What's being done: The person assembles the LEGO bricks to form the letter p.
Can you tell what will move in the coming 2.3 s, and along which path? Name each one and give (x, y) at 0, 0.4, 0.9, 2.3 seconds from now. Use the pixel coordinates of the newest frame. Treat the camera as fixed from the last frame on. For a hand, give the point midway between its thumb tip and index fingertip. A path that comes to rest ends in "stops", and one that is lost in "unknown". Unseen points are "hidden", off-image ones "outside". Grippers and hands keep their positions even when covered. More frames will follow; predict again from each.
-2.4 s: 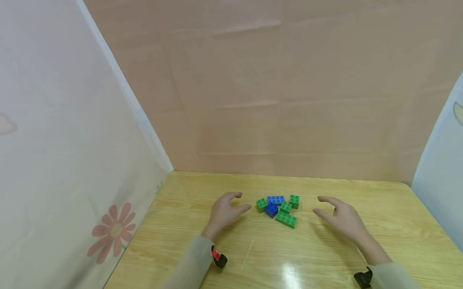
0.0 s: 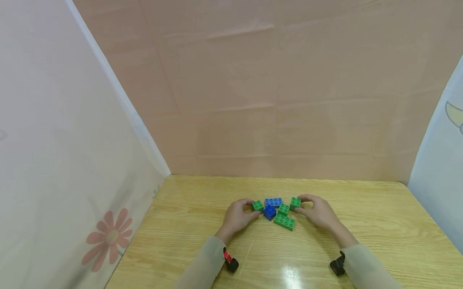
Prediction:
green square brick: (258, 206) (257, 208) (254, 212) (272, 230)
green square brick: (295, 203) (301, 206) (311, 209) (309, 226)
left hand: (262, 210) (260, 211) (258, 215) (277, 233)
right hand: (301, 205) (306, 207) (316, 211) (314, 227)

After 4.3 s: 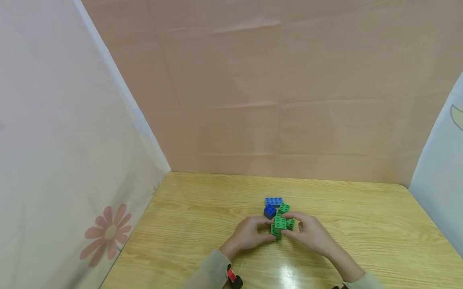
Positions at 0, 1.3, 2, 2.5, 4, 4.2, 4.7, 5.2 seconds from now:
long green brick: (288, 223) (288, 223) (288, 223) (288, 223) (287, 220) (288, 219) (289, 216) (287, 214)
right hand: (285, 228) (281, 228) (285, 229) (293, 223) (295, 224) (296, 223) (298, 220) (295, 219)

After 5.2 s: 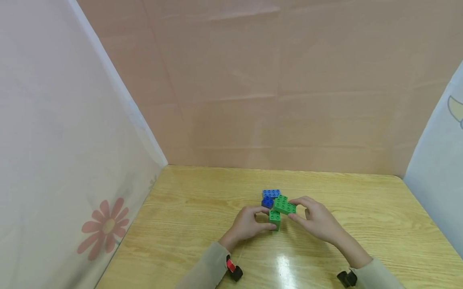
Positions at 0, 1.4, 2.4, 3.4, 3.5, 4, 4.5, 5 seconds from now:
right hand: (293, 212) (288, 216) (289, 216) (294, 211) (294, 208) (294, 201) (287, 200) (286, 202)

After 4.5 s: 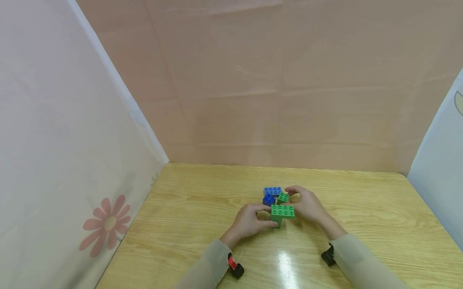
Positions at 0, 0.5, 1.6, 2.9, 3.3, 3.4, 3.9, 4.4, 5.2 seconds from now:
right hand: (289, 198) (287, 200) (294, 197) (284, 205) (282, 208) (282, 208) (280, 209) (280, 211) (289, 197)

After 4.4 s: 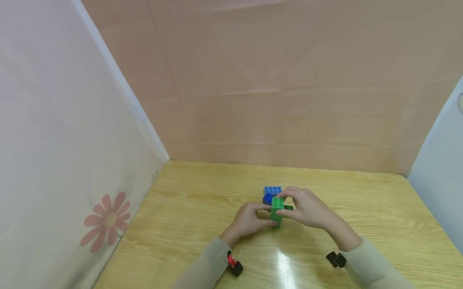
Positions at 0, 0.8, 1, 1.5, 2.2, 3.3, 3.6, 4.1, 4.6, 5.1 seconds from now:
dark blue square brick: (268, 199) (268, 199) (268, 199) (268, 199) (270, 196) (279, 195) (286, 195) (296, 195) (299, 198) (298, 204)
right hand: (280, 210) (289, 197) (288, 194) (281, 196) (271, 201) (283, 199) (288, 198) (298, 197) (301, 200) (299, 207)

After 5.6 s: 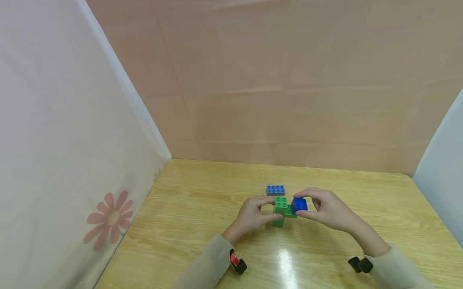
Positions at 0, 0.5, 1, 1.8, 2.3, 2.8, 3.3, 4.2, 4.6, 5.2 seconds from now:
right hand: (300, 209) (300, 209) (299, 209) (299, 209) (301, 204) (302, 191) (293, 186) (283, 190) (282, 192) (289, 189)

